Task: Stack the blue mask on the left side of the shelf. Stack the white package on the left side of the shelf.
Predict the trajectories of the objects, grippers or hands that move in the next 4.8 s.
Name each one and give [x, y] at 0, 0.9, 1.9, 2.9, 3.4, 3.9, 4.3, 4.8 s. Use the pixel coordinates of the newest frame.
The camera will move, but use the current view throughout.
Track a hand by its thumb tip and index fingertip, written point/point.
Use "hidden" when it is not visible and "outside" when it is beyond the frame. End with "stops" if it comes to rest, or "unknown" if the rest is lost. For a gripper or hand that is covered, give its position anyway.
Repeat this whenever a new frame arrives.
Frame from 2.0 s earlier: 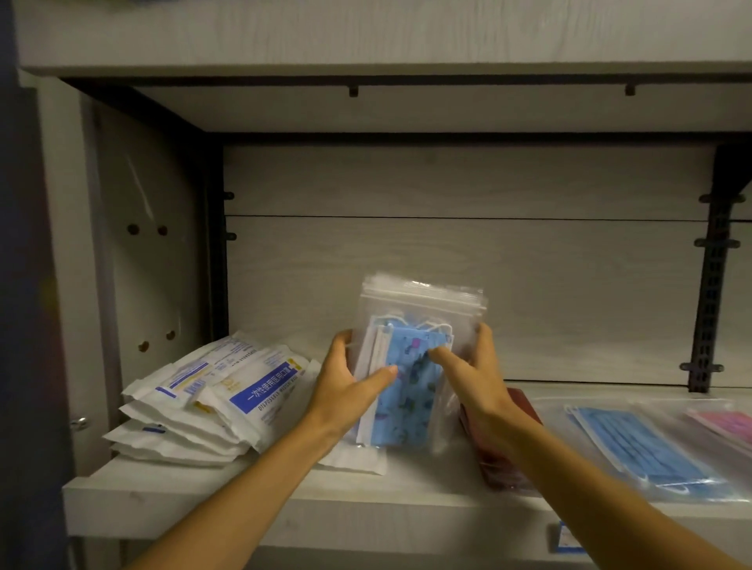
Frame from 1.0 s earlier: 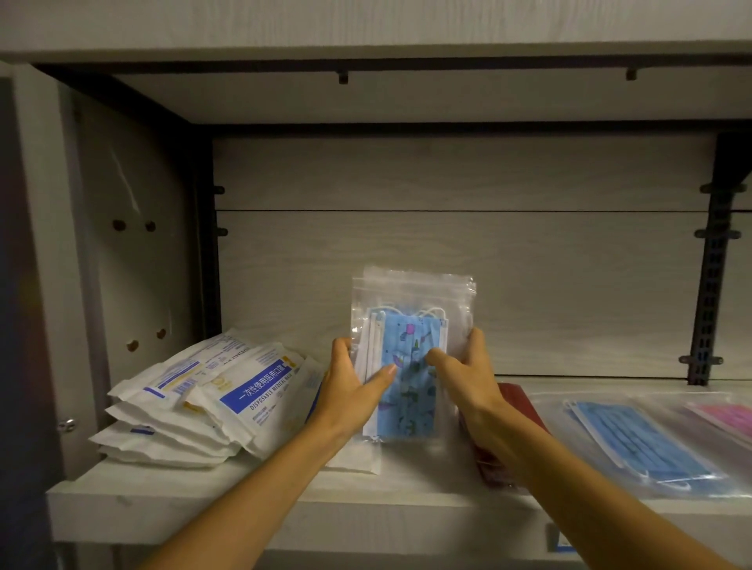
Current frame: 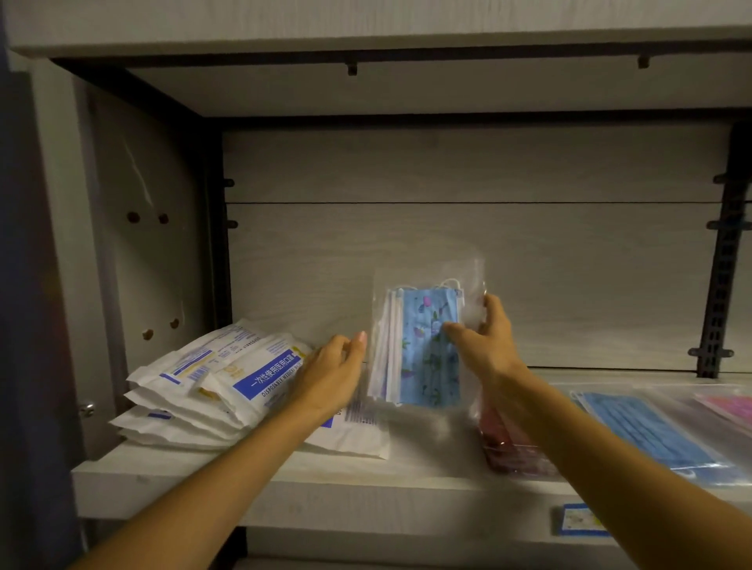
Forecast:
clear bags of blue patterned masks: [427, 340] [438, 349] [425, 415] stops
white mask package with blue stripe: [259, 378] [253, 391] [303, 395] [318, 403] [324, 406] [330, 399] [336, 386] [325, 340]
white mask package with blue stripe: [347, 423] [351, 408] [313, 442] [332, 452] [339, 454] [346, 450] [340, 436] [315, 410]
left hand: [364, 331]/[360, 352] [312, 381]/[309, 363] [279, 370]/[272, 339] [282, 384]/[268, 356] [298, 390]/[270, 358] [285, 382]/[268, 356] [300, 356]/[292, 352] [275, 323]/[288, 322]
right hand: [446, 322]/[462, 299] [459, 336]/[478, 313] [439, 364]/[443, 344] [438, 368]/[434, 355] [438, 371]/[430, 361] [436, 366]/[428, 357] [431, 363]/[423, 355] [414, 363]/[407, 355]

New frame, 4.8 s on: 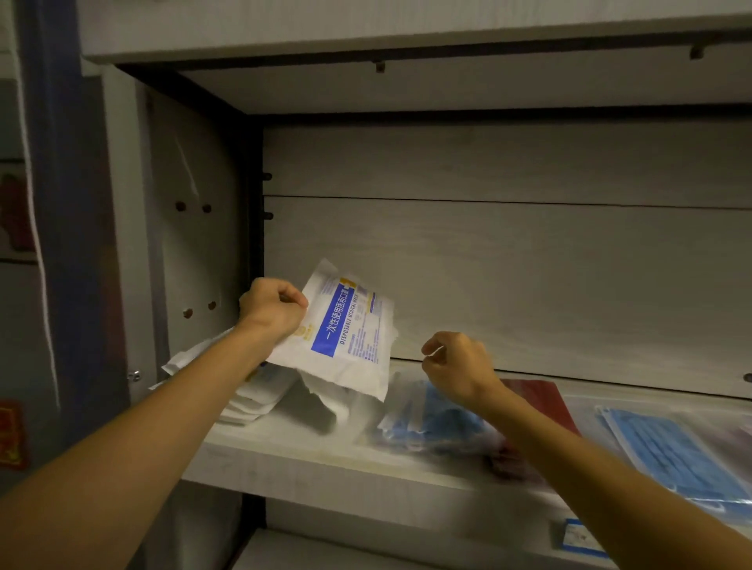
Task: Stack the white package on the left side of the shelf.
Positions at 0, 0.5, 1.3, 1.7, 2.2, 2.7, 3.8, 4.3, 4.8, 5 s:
white mask package with blue stripe: [340, 328] [275, 313] [262, 329] [270, 333] [300, 326] [333, 312] [320, 326] [319, 325] [326, 329] [332, 341]
stack of white mask packages: [247, 388] [247, 388] [264, 384] [271, 388] [310, 388] [353, 307] [345, 318] [343, 318] [334, 387] [340, 397]
white mask package with blue stripe: [329, 394] [247, 370] hidden hidden hidden hidden hidden hidden hidden hidden
left hand: [297, 309]/[309, 309] [225, 302]/[233, 297] [212, 330]/[217, 348] [241, 316]/[242, 350] [270, 311]/[279, 341] [305, 350]/[294, 316] [272, 315]/[302, 323] [292, 343]/[294, 339] [300, 320]/[303, 347] [309, 337]/[308, 368]
right hand: [429, 358]/[423, 349] [374, 352]/[374, 343] [284, 310]/[302, 356] [276, 311]/[282, 366] [299, 329]/[305, 338] [331, 334]/[352, 307] [335, 322]/[338, 326] [316, 331]/[339, 318] [331, 315]/[340, 343] [342, 327]/[346, 362]

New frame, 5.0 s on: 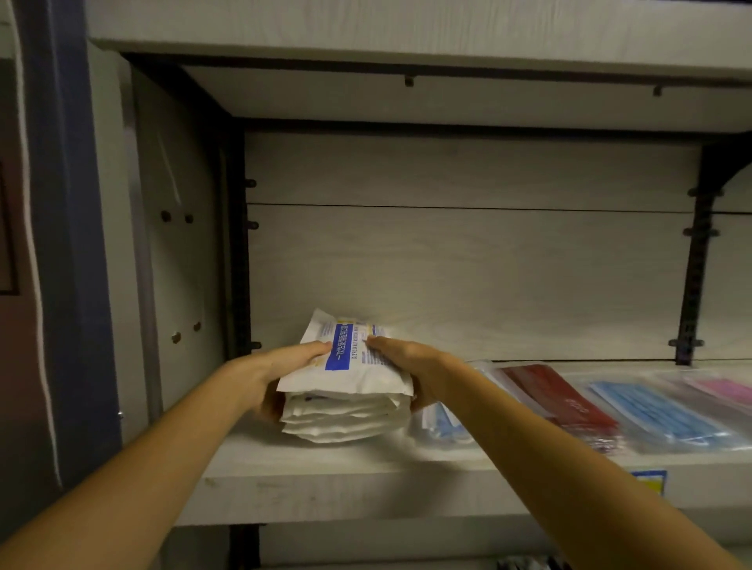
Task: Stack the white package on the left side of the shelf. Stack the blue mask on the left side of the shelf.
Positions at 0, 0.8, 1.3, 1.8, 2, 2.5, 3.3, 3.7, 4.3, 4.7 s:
clear bags of blue patterned masks: [464, 405] [464, 405] [464, 405] [464, 405] [464, 405] [464, 405] [464, 405] [479, 405] [493, 410] [474, 399]
white mask package with blue stripe: [348, 353] [348, 354] [329, 355] [300, 356] [297, 355] [297, 354] [289, 355] stops
stack of white mask packages: [347, 410] [351, 411] [332, 412] [303, 414] [300, 413] [299, 412] [276, 412] stops
left hand: [339, 350]/[336, 382] [326, 339]/[336, 361] [311, 338]/[318, 359] [277, 335]/[285, 356] [275, 332]/[285, 353] [275, 324]/[278, 345] [438, 334]/[432, 321] [452, 399]/[432, 396] [467, 398]/[450, 402] [450, 401]/[433, 396]
right hand: [366, 336]/[368, 372] [385, 333]/[367, 365] [363, 332]/[340, 363] [333, 330]/[312, 363] [334, 330]/[312, 363] [347, 322]/[360, 342] [495, 350]/[489, 345] [506, 367]/[494, 366] [501, 377]/[488, 380] [505, 364]/[499, 372]

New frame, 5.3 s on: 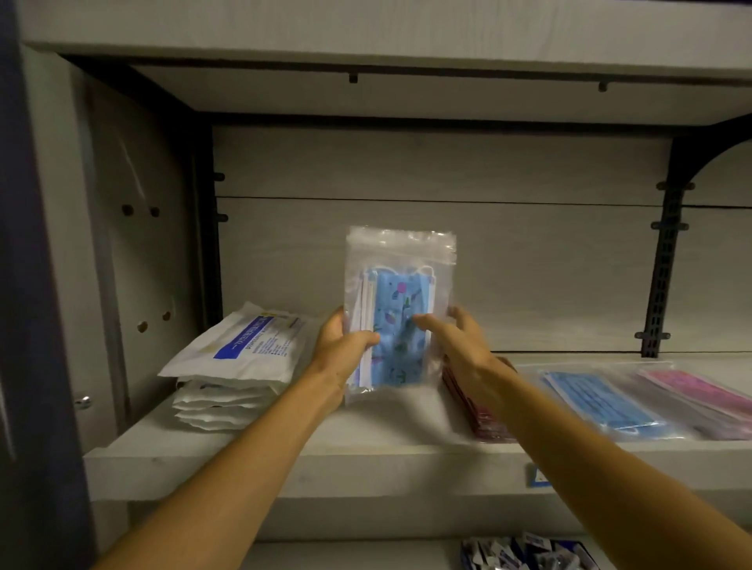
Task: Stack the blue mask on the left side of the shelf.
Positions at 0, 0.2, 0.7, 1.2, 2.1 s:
clear bags of blue patterned masks: [398, 315] [396, 343] [405, 345] [411, 343] [408, 336]
left hand: [378, 337]/[375, 313] [386, 334]/[366, 312] [389, 320]/[364, 290] [385, 324]/[373, 311] [380, 325]/[362, 319]
right hand: [410, 318]/[429, 314] [414, 325]/[433, 310] [423, 310]/[445, 278] [425, 331]/[439, 311] [432, 329]/[448, 292]

